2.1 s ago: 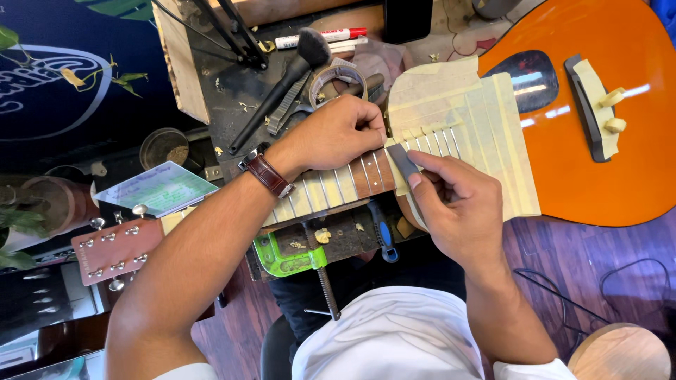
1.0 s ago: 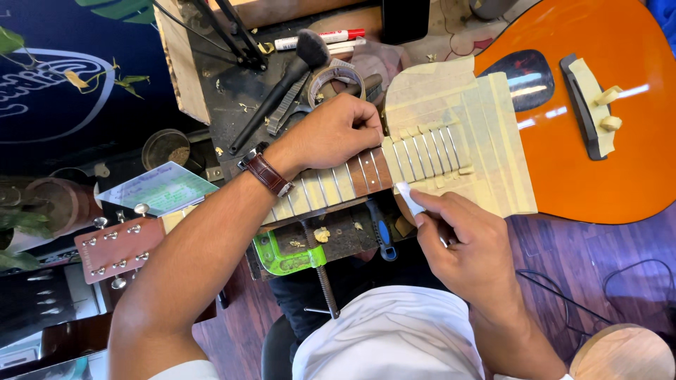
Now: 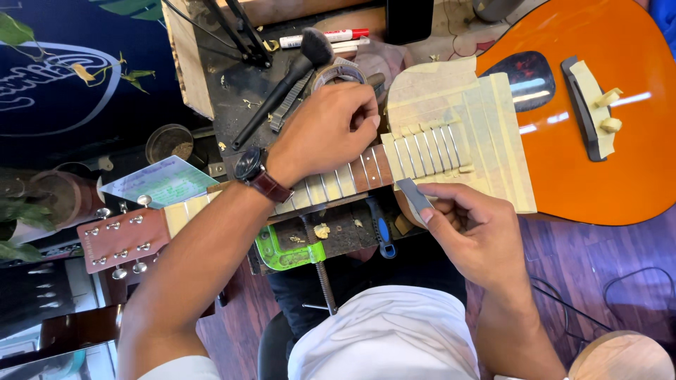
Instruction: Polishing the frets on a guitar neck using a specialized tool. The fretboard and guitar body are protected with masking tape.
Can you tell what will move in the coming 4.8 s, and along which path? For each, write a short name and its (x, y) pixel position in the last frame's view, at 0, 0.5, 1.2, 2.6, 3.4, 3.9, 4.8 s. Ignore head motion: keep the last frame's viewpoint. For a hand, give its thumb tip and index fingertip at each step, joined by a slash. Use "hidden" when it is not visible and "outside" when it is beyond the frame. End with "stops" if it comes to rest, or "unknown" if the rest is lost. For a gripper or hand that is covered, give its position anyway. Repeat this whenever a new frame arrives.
flat grey metal fret file: (417, 203) (418, 217) (419, 215) (438, 192) stops
left hand: (373, 129)/(366, 135) (371, 199)/(392, 180) (375, 201)/(397, 183) (400, 158)/(392, 155) (382, 126)/(375, 128) (381, 136)/(377, 144) (343, 109)/(344, 114)
right hand: (430, 208)/(421, 187) (422, 210)/(410, 182) (423, 209)/(410, 179) (441, 184)/(444, 153) stops

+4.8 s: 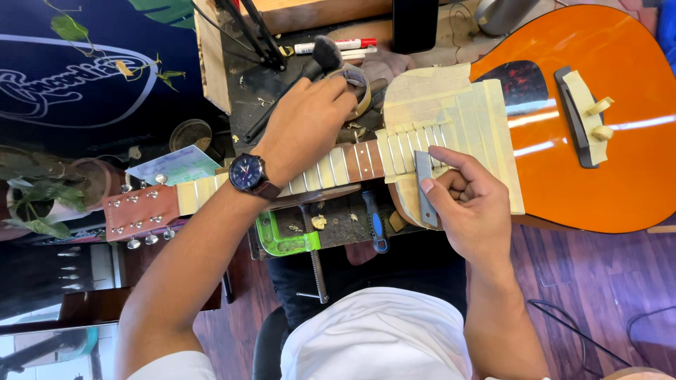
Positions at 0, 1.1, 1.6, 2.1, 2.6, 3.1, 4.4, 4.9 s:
flat grey metal fret file: (426, 188) (413, 165) (393, 159) (390, 154) (390, 152) (395, 166) (403, 192) (407, 196)
left hand: (344, 107)/(344, 110) (344, 105)/(351, 114) (372, 105)/(353, 108) (360, 99)/(362, 103) (365, 103)/(355, 103) (367, 103)/(355, 104) (381, 163)/(374, 159) (392, 173)/(380, 182)
right hand: (429, 183)/(433, 150) (412, 175)/(426, 136) (399, 166)/(393, 139) (397, 163)/(390, 139) (395, 160)/(387, 136) (400, 181)/(391, 154) (411, 203)/(403, 180) (411, 201)/(403, 178)

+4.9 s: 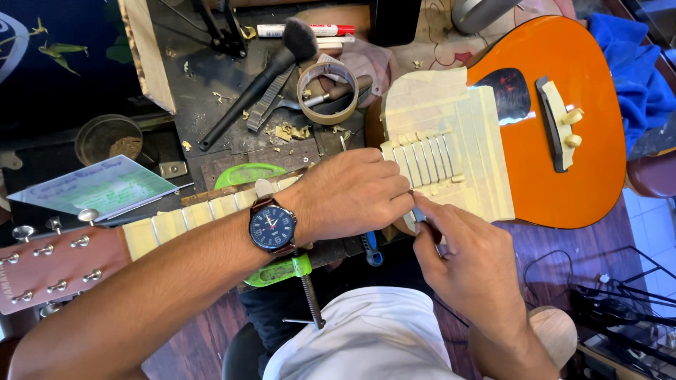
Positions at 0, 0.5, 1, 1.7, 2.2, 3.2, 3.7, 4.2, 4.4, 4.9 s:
flat grey metal fret file: (423, 220) (423, 215) (426, 219) (463, 195) (458, 193) (461, 190) (452, 205) (437, 204) stops
left hand: (401, 192)/(389, 204) (393, 195)/(379, 207) (395, 197)/(380, 208) (407, 190)/(380, 193) (398, 184)/(391, 198) (411, 187)/(400, 192) stops
right hand: (427, 224)/(417, 200) (432, 226)/(418, 198) (436, 230)/(422, 205) (461, 196)/(470, 174) (459, 195)/(470, 172) (463, 197)/(473, 170) (456, 208)/(447, 187) (446, 207)/(432, 189) stops

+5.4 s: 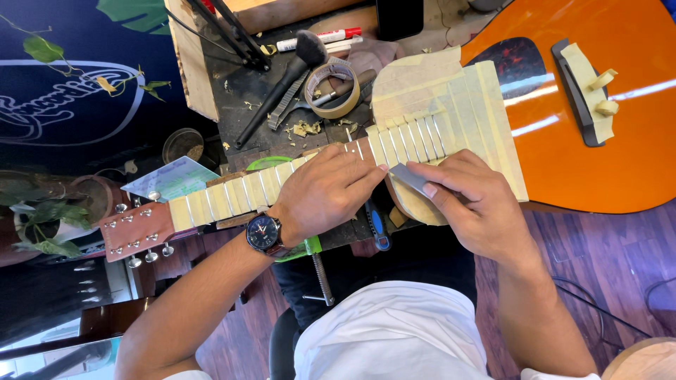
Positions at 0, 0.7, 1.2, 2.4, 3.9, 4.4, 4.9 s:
flat grey metal fret file: (415, 183) (418, 174) (395, 156) (384, 152) (405, 197) (417, 186) (414, 187)
left hand: (379, 180)/(384, 175) (382, 181)/(378, 177) (363, 156)/(354, 158) (355, 154)/(344, 146) (358, 153)/(342, 148) (369, 181)/(368, 174) (369, 178)/(370, 174)
right hand: (426, 186)/(410, 167) (425, 180)/(410, 160) (402, 163)/(397, 147) (394, 159)/(387, 145) (415, 210)/(404, 191) (432, 193)/(419, 176) (428, 194)/(415, 179)

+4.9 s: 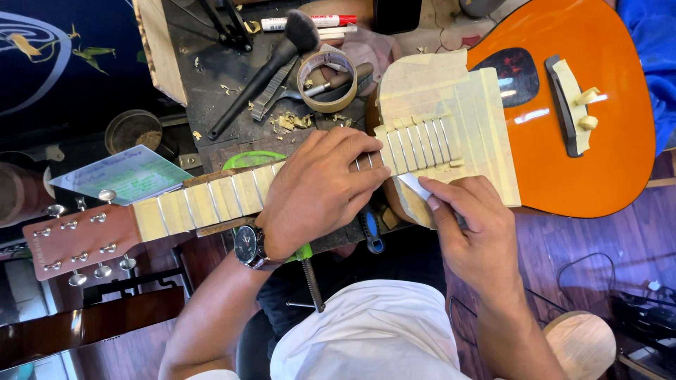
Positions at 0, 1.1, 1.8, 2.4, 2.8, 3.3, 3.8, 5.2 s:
left hand: (379, 180)/(381, 176) (378, 182)/(382, 176) (378, 180)/(382, 175) (377, 180)/(384, 176) (369, 182)/(390, 181) (388, 184)/(390, 184) (396, 183)/(395, 174) (392, 186)/(396, 181)

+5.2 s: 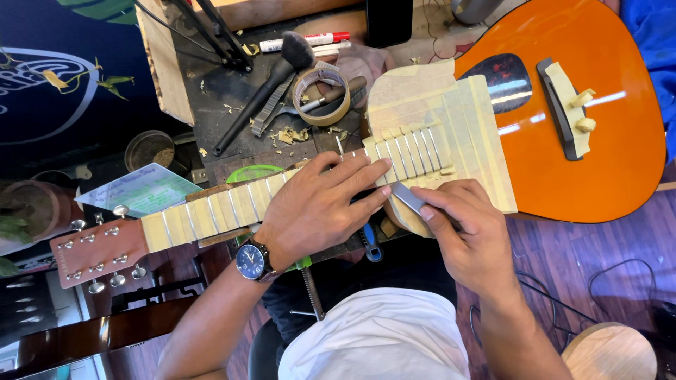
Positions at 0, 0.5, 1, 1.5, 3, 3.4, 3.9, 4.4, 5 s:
flat grey metal fret file: (414, 203) (413, 202) (416, 187) (429, 178) (437, 182) (433, 181) (433, 179) (441, 178) (472, 154)
left hand: (380, 197)/(384, 192) (382, 201)/(386, 192) (376, 200)/(387, 180) (383, 185)/(377, 174) (364, 102)/(359, 103) (372, 138)/(366, 145) (351, 104)/(341, 117) (287, 110)/(270, 136) (284, 105)/(272, 126)
right hand: (424, 207)/(415, 191) (424, 209)/(414, 191) (425, 196)/(419, 176) (444, 183)/(440, 167) (452, 187)/(447, 173) (448, 188)/(443, 172) (449, 186)/(445, 172) (454, 182)/(454, 168) (463, 163)/(472, 141)

